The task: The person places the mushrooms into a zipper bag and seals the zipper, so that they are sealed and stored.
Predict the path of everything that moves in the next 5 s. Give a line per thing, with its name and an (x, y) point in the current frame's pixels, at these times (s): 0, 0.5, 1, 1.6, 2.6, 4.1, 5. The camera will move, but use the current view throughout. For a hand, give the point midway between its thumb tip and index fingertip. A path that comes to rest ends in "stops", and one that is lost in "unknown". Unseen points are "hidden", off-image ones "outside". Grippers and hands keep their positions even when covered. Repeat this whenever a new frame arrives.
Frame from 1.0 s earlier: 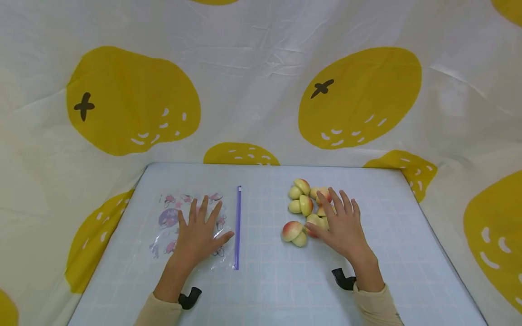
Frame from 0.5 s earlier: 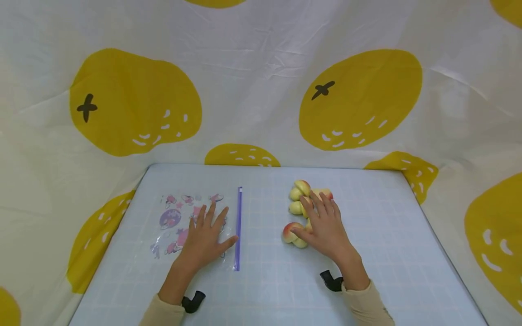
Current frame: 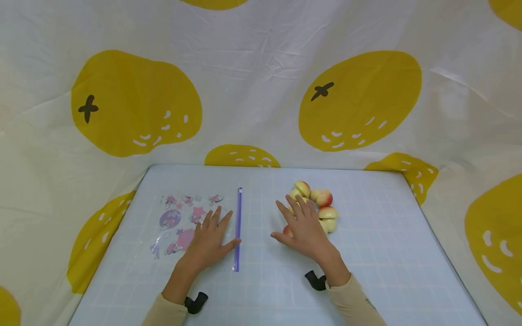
left hand: (234, 228) (233, 230) (231, 232) (235, 236) (235, 240) (220, 239) (220, 238)
right hand: (275, 220) (253, 223) (245, 241) (243, 246) stops

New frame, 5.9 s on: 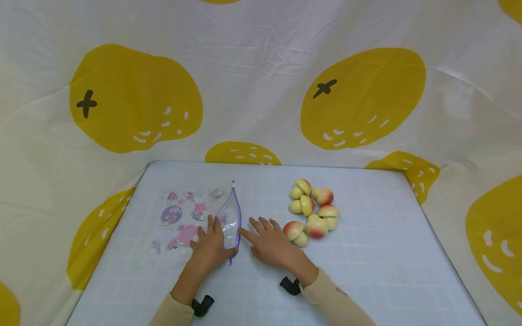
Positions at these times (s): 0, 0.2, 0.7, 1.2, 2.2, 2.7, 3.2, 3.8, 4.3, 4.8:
right hand: (244, 241) (247, 239) (261, 231) (287, 218) (328, 192) (332, 190) (328, 192) (328, 193) (331, 192) (334, 187)

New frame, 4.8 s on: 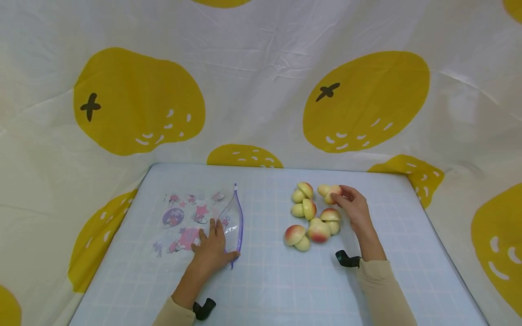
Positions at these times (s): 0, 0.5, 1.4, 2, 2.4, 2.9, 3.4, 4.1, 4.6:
yellow toy mushroom with red cap: (330, 193) (322, 191) (295, 191) (273, 193) (256, 199) (240, 212) (235, 215) (229, 209) (218, 203)
right hand: (337, 190) (328, 189) (299, 188) (276, 191) (258, 197) (240, 210) (231, 214) (226, 207) (226, 207)

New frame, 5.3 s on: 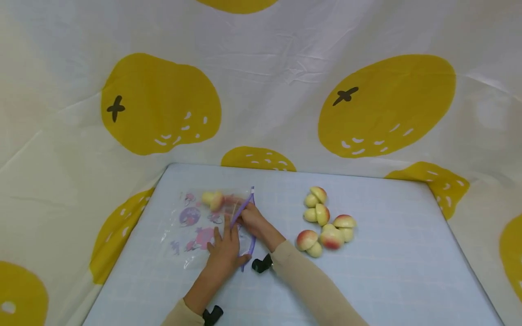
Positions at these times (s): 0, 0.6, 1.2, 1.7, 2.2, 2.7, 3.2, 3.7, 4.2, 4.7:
right hand: (227, 204) (225, 202) (246, 210) (259, 211) (274, 209) (300, 204) (330, 199) (350, 202) (353, 213) (349, 220)

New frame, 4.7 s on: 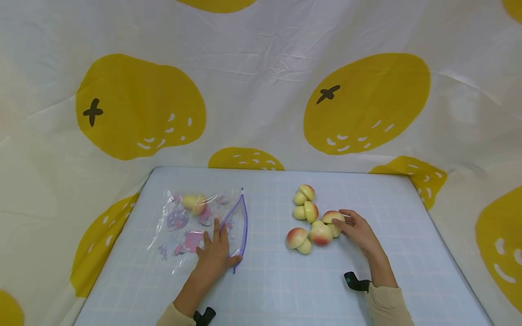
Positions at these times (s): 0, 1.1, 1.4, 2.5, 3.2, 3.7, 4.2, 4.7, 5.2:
yellow toy mushroom with red cap: (333, 223) (335, 214) (334, 212) (300, 204) (268, 207) (251, 215) (241, 219) (237, 219) (224, 213)
right hand: (337, 216) (341, 211) (340, 209) (303, 200) (268, 204) (250, 211) (240, 216) (237, 214) (231, 214)

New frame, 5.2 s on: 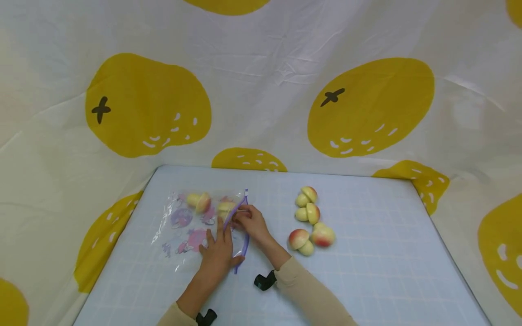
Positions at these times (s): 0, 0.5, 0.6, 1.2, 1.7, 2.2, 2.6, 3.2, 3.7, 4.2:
yellow toy mushroom with red cap: (227, 212) (215, 206) (213, 206) (209, 207) stops
right hand: (234, 214) (227, 211) (226, 210) (222, 208) (236, 218) (249, 217) (254, 218) (272, 220) (292, 215) (315, 213)

